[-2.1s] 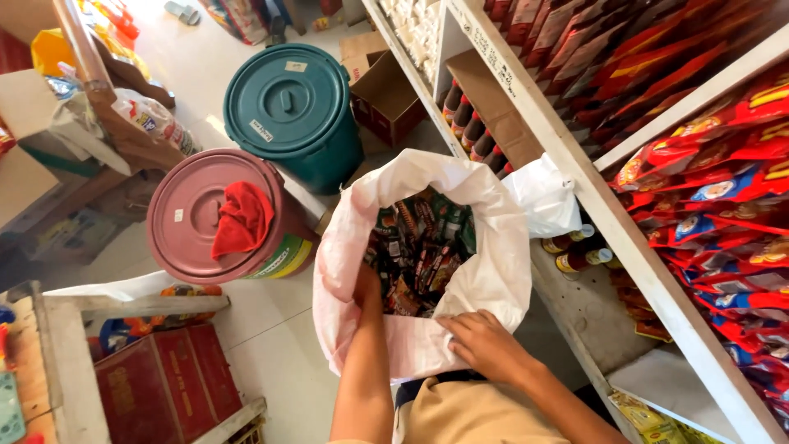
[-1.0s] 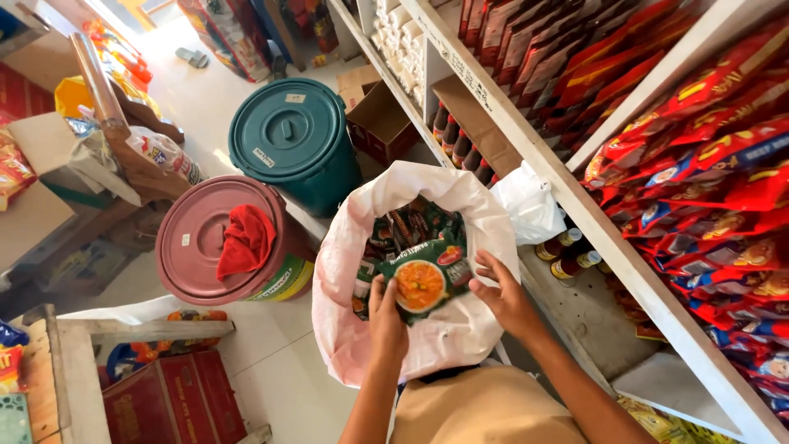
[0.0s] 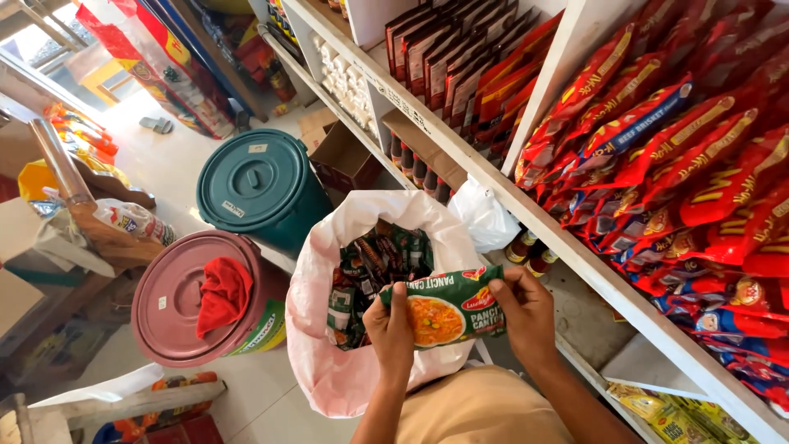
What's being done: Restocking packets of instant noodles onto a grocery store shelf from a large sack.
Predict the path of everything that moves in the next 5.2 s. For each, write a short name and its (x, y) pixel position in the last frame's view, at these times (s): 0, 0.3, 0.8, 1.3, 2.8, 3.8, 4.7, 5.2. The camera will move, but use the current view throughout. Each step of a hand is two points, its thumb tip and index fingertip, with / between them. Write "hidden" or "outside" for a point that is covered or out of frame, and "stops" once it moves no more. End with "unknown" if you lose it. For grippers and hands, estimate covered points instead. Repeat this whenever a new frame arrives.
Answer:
green Pancit Canton noodle packet: (449, 308) (467, 308) (489, 305) (488, 283) (529, 278) (578, 241) hidden hidden
left hand: (398, 287)/(407, 311) (409, 282)/(416, 304) (422, 279)/(449, 286) (452, 284)/(461, 285) (489, 279)/(499, 282) (526, 279)/(522, 237) unknown
right hand: (494, 286)/(495, 285) (521, 275)/(521, 287) (538, 261)/(533, 275) (538, 263)/(526, 257) (592, 264)/(577, 267) (775, 348)/outside unknown

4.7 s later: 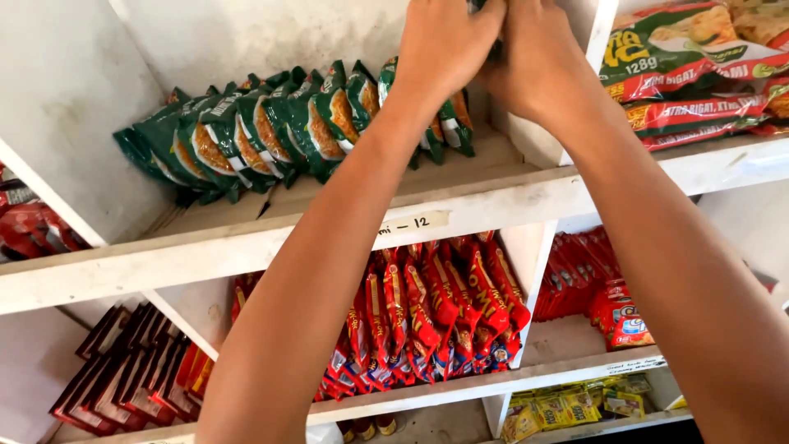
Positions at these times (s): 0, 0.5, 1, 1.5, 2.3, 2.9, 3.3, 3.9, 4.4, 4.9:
green Pancit Canton noodle packet: (491, 43) (475, 32) (474, 77) (457, 82) (454, 115) hidden hidden hidden hidden hidden
left hand: (492, 1)/outside (464, 64)/(461, 9) (456, 55)/(461, 30) (423, 170)/(457, 131) (267, 188)/(279, 189) outside outside outside outside outside
right hand: (486, 62)/(492, 7) (491, 86)/(500, 28) (497, 111)/(499, 81) (487, 95)/(464, 51) (477, 198)/(492, 118) outside outside outside outside outside

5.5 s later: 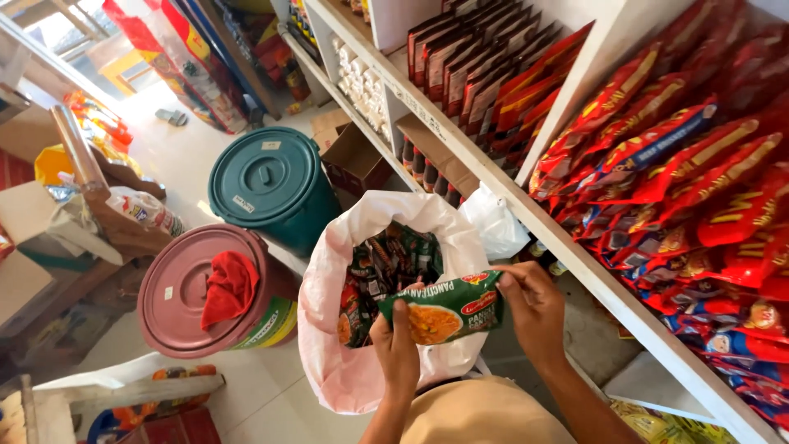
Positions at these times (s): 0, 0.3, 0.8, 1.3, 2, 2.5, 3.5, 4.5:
green Pancit Canton noodle packet: (446, 311) (449, 311) (458, 327) (459, 319) (478, 321) (504, 313) (507, 311) (514, 302)
left hand: (399, 303)/(420, 297) (407, 306)/(425, 290) (393, 304)/(408, 326) (403, 306)/(421, 325) (412, 310)/(434, 326) (453, 310)/(459, 294) (437, 298)/(449, 304) (481, 333)/(485, 315)
right hand: (497, 283)/(493, 271) (511, 282)/(504, 275) (548, 281)/(539, 280) (514, 300)/(504, 272) (541, 292)/(537, 285) (569, 285)/(567, 287) (589, 277)/(579, 281) (598, 268)/(587, 276)

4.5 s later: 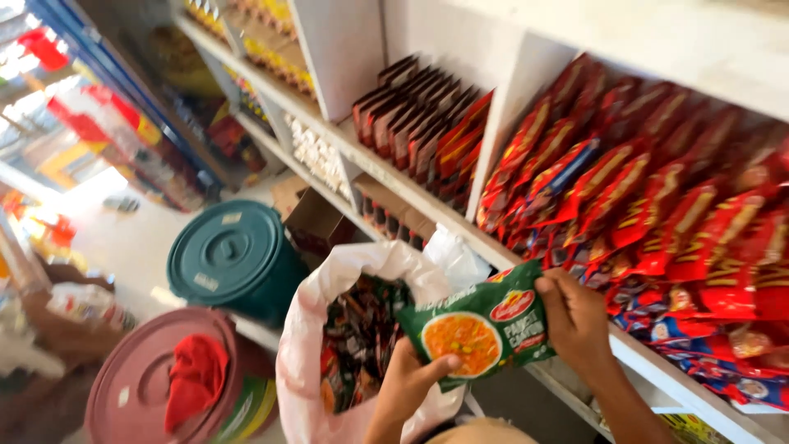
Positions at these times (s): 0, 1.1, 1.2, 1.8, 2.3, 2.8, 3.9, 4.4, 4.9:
green Pancit Canton noodle packet: (478, 328) outside outside outside outside outside outside outside outside
left hand: (455, 364)/(456, 346) outside outside outside outside outside outside outside outside
right hand: (542, 284)/(536, 292) outside outside outside outside outside outside outside outside

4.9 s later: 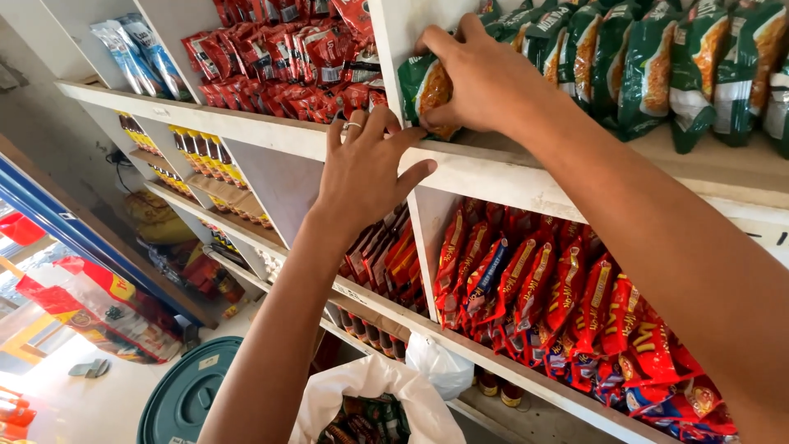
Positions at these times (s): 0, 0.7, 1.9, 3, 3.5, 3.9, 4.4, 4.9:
green Pancit Canton noodle packet: (427, 92) (435, 92) (453, 93) (430, 108) hidden hidden hidden hidden
left hand: (430, 161)/(416, 134) (439, 148)/(414, 119) (430, 96)/(434, 48) (386, 161)/(405, 133) outside outside outside outside
right hand: (435, 127)/(427, 50) (464, 101)/(424, 52) (495, 71)/(456, 36) (457, 135)/(459, 89) (412, 365)/(411, 368) outside outside outside

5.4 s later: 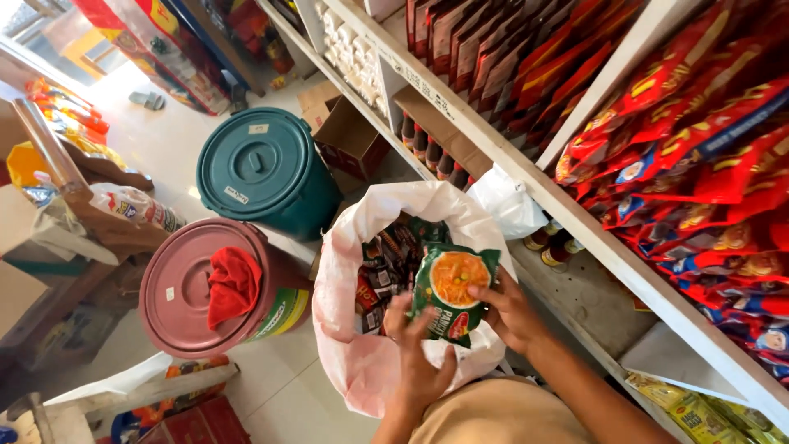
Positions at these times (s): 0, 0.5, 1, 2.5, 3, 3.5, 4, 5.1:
green Pancit Canton noodle packet: (454, 291) (472, 288) (492, 299) (604, 251) (611, 242) (614, 225) (667, 302) hidden
left hand: (453, 339)/(429, 308) (461, 303)/(448, 284) (442, 288)/(452, 289) (535, 271)/(537, 242) (547, 269)/(542, 226) (575, 260)/(556, 219) (692, 345)/(631, 168) unknown
right hand: (474, 293)/(470, 269) (515, 289)/(508, 261) (548, 271)/(546, 278) (706, 223)/(681, 205) (718, 195)/(689, 208) (774, 228)/outside (702, 286)/(695, 202) unknown

